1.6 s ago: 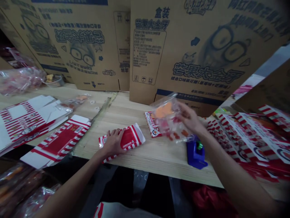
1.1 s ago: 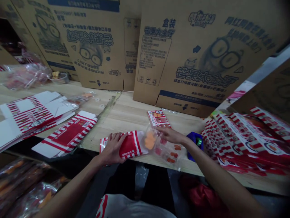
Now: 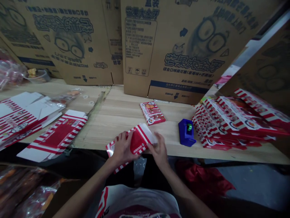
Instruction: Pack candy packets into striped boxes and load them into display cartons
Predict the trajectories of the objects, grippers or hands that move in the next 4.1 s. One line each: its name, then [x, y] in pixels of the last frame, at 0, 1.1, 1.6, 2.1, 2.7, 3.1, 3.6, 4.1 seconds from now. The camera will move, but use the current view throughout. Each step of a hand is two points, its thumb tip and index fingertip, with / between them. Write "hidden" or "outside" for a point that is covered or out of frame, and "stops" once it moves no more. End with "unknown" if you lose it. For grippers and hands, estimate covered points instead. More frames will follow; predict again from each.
small red striped candy box: [132, 144] [142, 176] [141, 175] [142, 176] [145, 173] [145, 175] [148, 179] [149, 178]
left hand: [138, 154]/[133, 131] [136, 152]/[134, 147] [135, 149]/[134, 150] [136, 152]/[136, 151] [140, 150]/[138, 148] [141, 151]/[137, 148] [149, 152]/[145, 152] [151, 156]/[149, 156]
right hand: [147, 145]/[154, 136] [151, 154]/[154, 151] [149, 149]/[151, 149] [153, 154]/[151, 152] [194, 134]/[191, 137] unknown

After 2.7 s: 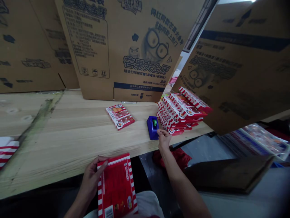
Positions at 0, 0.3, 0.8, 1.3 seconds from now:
small red striped candy box: [116, 187] [117, 188] [119, 192] [119, 192]
left hand: [108, 163]/[107, 161] [109, 164]/[105, 162] [118, 161]/[115, 163] [118, 166]/[118, 166]

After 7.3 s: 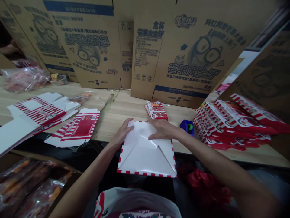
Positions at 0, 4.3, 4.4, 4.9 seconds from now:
striped display carton with white lid: [147, 150] [128, 106] stops
stack of red striped candy boxes: hidden [176, 117] [174, 120] [166, 128]
left hand: [134, 128]/[134, 120] [158, 103]/[155, 109] [153, 112]/[150, 110] [154, 140]/[149, 118]
right hand: [150, 139]/[148, 126] [186, 122]/[183, 117] [183, 132]/[183, 119] [175, 143]/[176, 127]

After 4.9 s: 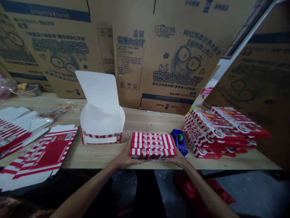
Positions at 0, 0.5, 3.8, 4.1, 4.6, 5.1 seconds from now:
stack of red striped candy boxes: [153, 145] [148, 144] [114, 123] stops
stack of red striped candy boxes: [211, 127] [211, 127] [211, 127] [212, 129] [208, 132] [191, 133]
left hand: [141, 161]/[135, 133] [139, 159]/[133, 133] [160, 146]/[159, 147] [203, 108]/[195, 109] [197, 114]/[195, 115] [183, 125]/[176, 126]
right hand: [165, 160]/[165, 139] [164, 159]/[159, 127] [164, 122]/[168, 120] [250, 139]/[231, 144] [231, 140]/[228, 144] [213, 141]/[214, 142]

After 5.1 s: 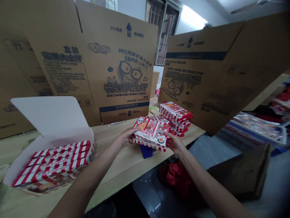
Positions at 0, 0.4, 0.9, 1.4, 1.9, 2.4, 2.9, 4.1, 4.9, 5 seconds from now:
striped display carton with white lid: [54, 160] [54, 160] [54, 160] [54, 160] [54, 160] [54, 160] [54, 160] hidden [67, 160] [67, 160]
stack of red striped candy boxes: [55, 161] [55, 161] [55, 161] [55, 161] [55, 161] [55, 161] [55, 161] hidden [63, 170] [64, 171]
stack of red striped candy boxes: [151, 133] [151, 132] [130, 145] [107, 175] [109, 173] [110, 171] [100, 178] [36, 137] [36, 145] [39, 144]
left hand: [142, 129]/[139, 132] [143, 124]/[143, 127] [119, 160]/[112, 142] [104, 199]/[92, 174] [105, 206]/[80, 174] [109, 190]/[86, 172] [110, 191]/[83, 173] unknown
right hand: [164, 134]/[166, 134] [164, 135]/[167, 134] [153, 156]/[153, 135] [132, 173]/[128, 145] [135, 174]/[129, 142] [135, 147]/[128, 141] [125, 187]/[106, 157] [82, 136]/[70, 104] [58, 138]/[52, 127] [59, 137]/[53, 125]

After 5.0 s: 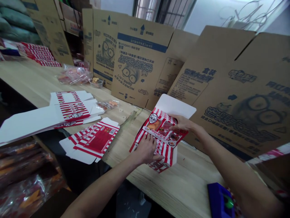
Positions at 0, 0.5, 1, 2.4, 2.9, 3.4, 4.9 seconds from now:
striped display carton with white lid: [156, 144] [156, 146] [157, 144] [156, 147] [158, 150] [164, 154] [164, 163]
stack of red striped candy boxes: [153, 150] [153, 150] [154, 150] [156, 152] [156, 152] [164, 161] hidden
stack of red striped candy boxes: [164, 127] [164, 126] [164, 127] [161, 134] [163, 137] [168, 141] hidden
left hand: [164, 157]/[155, 140] [164, 157]/[155, 142] [164, 156]/[156, 146] [145, 123]/[149, 124] unknown
right hand: [169, 129]/[165, 117] [167, 131]/[165, 119] [167, 132]/[167, 118] [149, 133]/[151, 124] [160, 135]/[156, 126] [190, 150]/[183, 140] [177, 194]/[175, 165]

